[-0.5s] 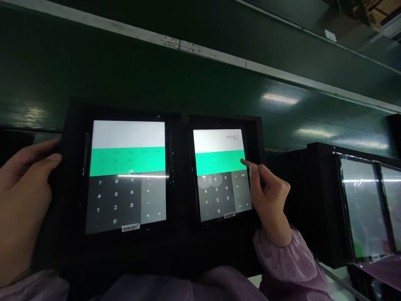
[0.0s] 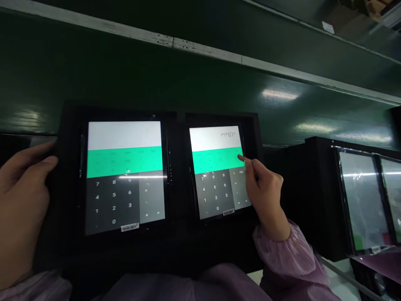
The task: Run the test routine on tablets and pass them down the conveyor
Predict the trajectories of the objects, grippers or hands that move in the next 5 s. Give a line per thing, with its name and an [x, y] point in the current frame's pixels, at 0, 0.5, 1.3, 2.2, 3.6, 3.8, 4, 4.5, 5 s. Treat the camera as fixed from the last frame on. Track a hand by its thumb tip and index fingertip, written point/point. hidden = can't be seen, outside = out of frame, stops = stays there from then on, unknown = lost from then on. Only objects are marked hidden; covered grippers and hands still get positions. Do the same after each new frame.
right hand: [248, 161]/[244, 181] [230, 166]/[217, 178] [130, 167]/[127, 158] [135, 162]/[133, 165] [215, 152]/[207, 154] [214, 152]/[207, 152] [220, 152]/[210, 154] [203, 170]/[198, 182] [219, 172]/[210, 192]

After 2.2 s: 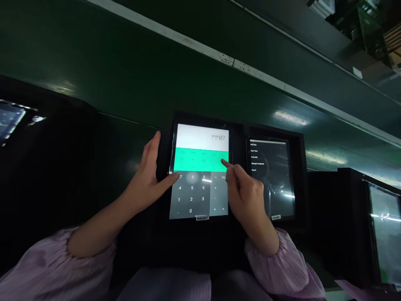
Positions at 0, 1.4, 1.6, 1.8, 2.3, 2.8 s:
left hand: [178, 167]/[157, 132] [180, 147]/[170, 117] [185, 145]/[170, 116] [188, 141]/[172, 115] [186, 145]/[176, 114] unknown
right hand: [229, 169]/[217, 169] [283, 172]/[268, 171] [281, 172]/[267, 169] [288, 173]/[273, 172] [280, 186]/[263, 193] [293, 190]/[275, 203]

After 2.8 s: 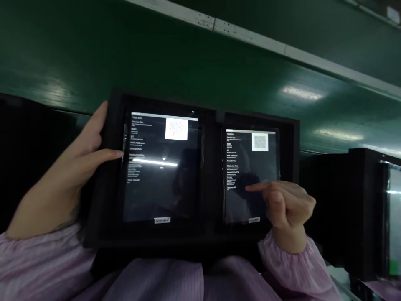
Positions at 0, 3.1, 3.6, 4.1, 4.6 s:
black foam tray holding two tablets: [18, 150] [18, 150] hidden outside [160, 179]

